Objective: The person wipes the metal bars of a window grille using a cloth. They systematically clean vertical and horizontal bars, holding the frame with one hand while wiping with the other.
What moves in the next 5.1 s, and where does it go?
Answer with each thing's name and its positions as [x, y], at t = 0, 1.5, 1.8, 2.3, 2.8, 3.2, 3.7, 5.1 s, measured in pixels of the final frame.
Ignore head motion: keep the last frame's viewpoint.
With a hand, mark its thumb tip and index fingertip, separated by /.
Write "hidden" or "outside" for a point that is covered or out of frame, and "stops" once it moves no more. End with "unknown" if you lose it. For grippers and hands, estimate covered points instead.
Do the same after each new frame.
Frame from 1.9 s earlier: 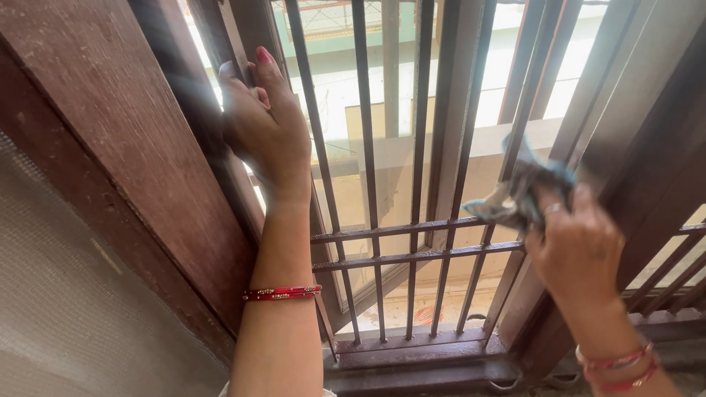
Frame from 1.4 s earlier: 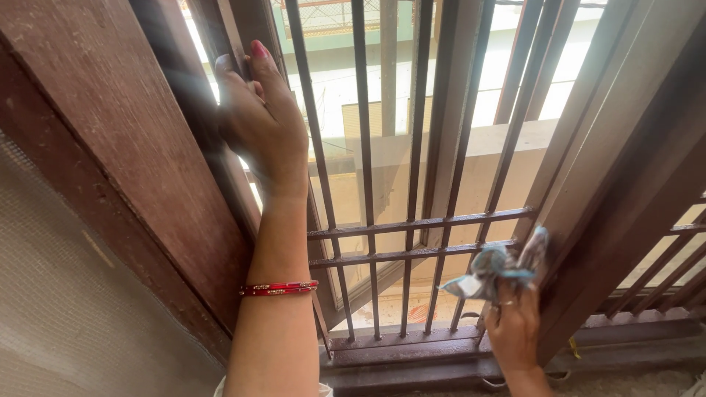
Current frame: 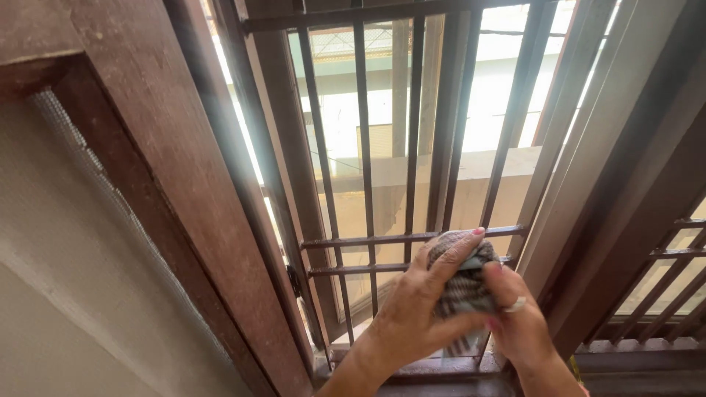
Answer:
blue-grey checked cloth: [463, 281] [303, 218] [321, 202] [336, 116] [356, 182] [379, 136] [416, 176] [473, 159]
left hand: [491, 323]/[475, 234] [305, 223]/[292, 203] [322, 213]/[305, 184] [341, 125]/[313, 99] [364, 194]/[336, 163] [381, 147]/[372, 130] [419, 186]/[403, 156] [473, 173]/[463, 143]
right hand: [498, 261]/[460, 263] [575, 39]/[562, 80] [571, 49]/[557, 93] [572, 53]/[574, 97] [605, 49]/[575, 103] [608, 57]/[583, 81] [622, 53]/[581, 92] [625, 56]/[576, 114]

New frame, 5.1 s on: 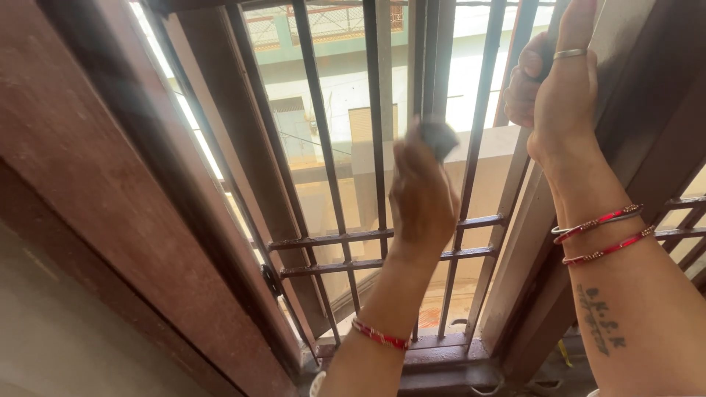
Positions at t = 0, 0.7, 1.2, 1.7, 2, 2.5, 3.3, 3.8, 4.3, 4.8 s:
blue-grey checked cloth: [435, 139] [488, 91] [482, 219] [165, 51] [220, 141] [249, 248] [255, 91] [277, 94] [348, 219] [361, 149]
left hand: [437, 155]/[420, 121] [498, 117]/[465, 69] [463, 219]/[452, 183] [184, 74]/[120, 35] [236, 160]/[200, 134] [265, 262]/[214, 234] [153, 42]/[113, 31] [204, 32]/[208, 94] [241, 39]/[203, 100] [240, 38]/[213, 97]
right hand: [597, 4]/[547, 78] [589, 14]/[539, 78] [608, 1]/[557, 69] [597, 14]/[552, 82] [591, 20]/[546, 84] [446, 172]/[459, 138] [237, 124]/[215, 100] [278, 122]/[248, 108] [333, 245]/[296, 230] [351, 167]/[337, 150]

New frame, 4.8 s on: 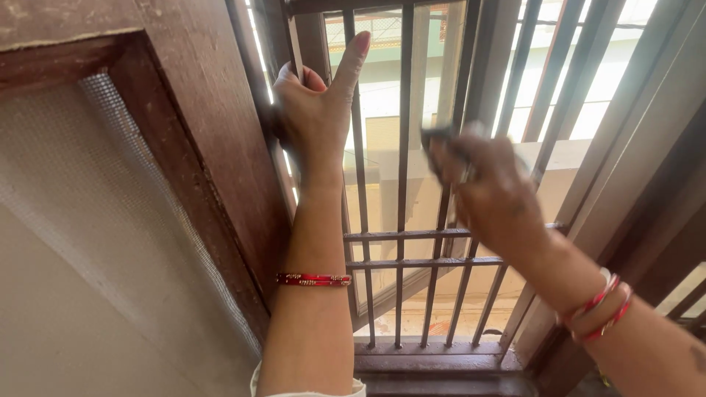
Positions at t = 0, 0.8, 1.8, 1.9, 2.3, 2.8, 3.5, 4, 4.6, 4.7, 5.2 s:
blue-grey checked cloth: [455, 149] [486, 141] [537, 220] [575, 189] [644, 72] [569, 241] [535, 201] [525, 73] [483, 89] [478, 59] [427, 220]
left hand: [364, 44]/[326, 94] [363, 45]/[322, 95] [365, 46]/[284, 58] [364, 45]/[303, 67] [363, 48]/[320, 88] [364, 50]/[296, 65] [363, 50]/[290, 65] [361, 48]/[321, 85] [331, 38]/[319, 93] [318, 39]/[318, 92] [298, 47]/[313, 102]
right hand: [441, 165]/[431, 149] [496, 169]/[487, 144] [552, 231]/[517, 211] [586, 200]/[578, 194] [650, 114]/[654, 50] [573, 235]/[585, 220] [526, 229]/[505, 216] [514, 109]/[505, 66] [497, 121]/[487, 88] [479, 103]/[463, 61] [443, 236]/[418, 213]

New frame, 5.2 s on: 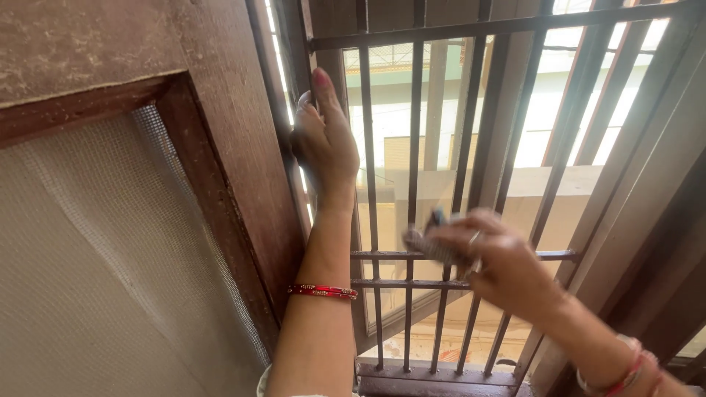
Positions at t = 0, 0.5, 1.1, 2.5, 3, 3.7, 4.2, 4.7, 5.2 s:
blue-grey checked cloth: [435, 238] [428, 161] [387, 122] [387, 180] [389, 138] [438, 157] [450, 179] [502, 73] [490, 213]
left hand: [321, 80]/[333, 126] [317, 80]/[334, 121] [314, 81]/[338, 112] [317, 86]/[328, 122] [320, 81]/[333, 121] [319, 83]/[338, 119] [320, 87]/[337, 122] [318, 83]/[335, 120] [321, 86]/[338, 116]
right hand: [450, 255]/[426, 232] [421, 182]/[391, 162] [388, 151]/[362, 124] [372, 209]/[356, 189] [420, 134]/[408, 127] [451, 189]/[446, 187] [467, 220]/[444, 194] [527, 117]/[519, 82] [492, 251]/[485, 239]

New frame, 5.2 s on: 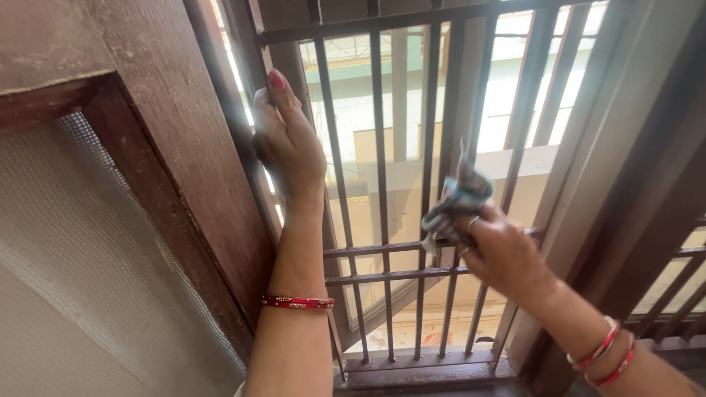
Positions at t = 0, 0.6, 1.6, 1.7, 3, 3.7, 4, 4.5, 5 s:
blue-grey checked cloth: [457, 201] [466, 245] [308, 199] [320, 240] [392, 85] [407, 208] [458, 99] [445, 209] [503, 123]
left hand: [272, 81]/[295, 112] [474, 266]/[455, 213] [317, 216]/[286, 194] [326, 250]/[298, 230] [394, 107]/[366, 71] [419, 221]/[393, 187] [461, 111]/[454, 69] [450, 230]/[433, 195] [495, 142]/[490, 97]
right hand: [461, 238]/[454, 226] [489, 246]/[456, 243] [602, 73]/[572, 129] [611, 74]/[570, 132] [637, 81]/[575, 127] [637, 78]/[590, 135] [641, 78]/[589, 138] [641, 73]/[596, 129] [636, 84]/[592, 136]

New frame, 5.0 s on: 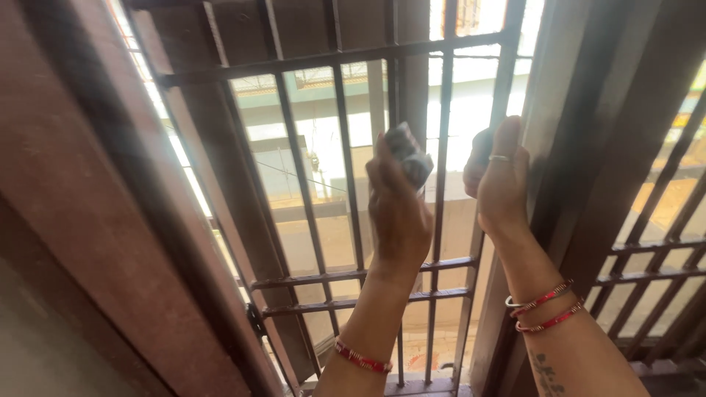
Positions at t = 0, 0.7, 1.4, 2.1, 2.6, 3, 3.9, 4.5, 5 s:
blue-grey checked cloth: [407, 158] [454, 145] [435, 256] [200, 172] [255, 300] [199, 112] [268, 147] [296, 109] [353, 207]
left hand: [407, 174]/[387, 134] [455, 168]/[425, 123] [435, 274]/[418, 246] [217, 198]/[174, 172] [265, 315]/[236, 281] [163, 212]/[132, 162] [231, 118]/[206, 145] stops
right hand: [520, 120]/[492, 168] [514, 121]/[472, 155] [513, 113]/[488, 162] [516, 123]/[487, 175] [330, 280]/[338, 225] [233, 163]/[209, 141] [281, 176]/[257, 151] [327, 146]/[298, 115] [389, 223]/[373, 210]

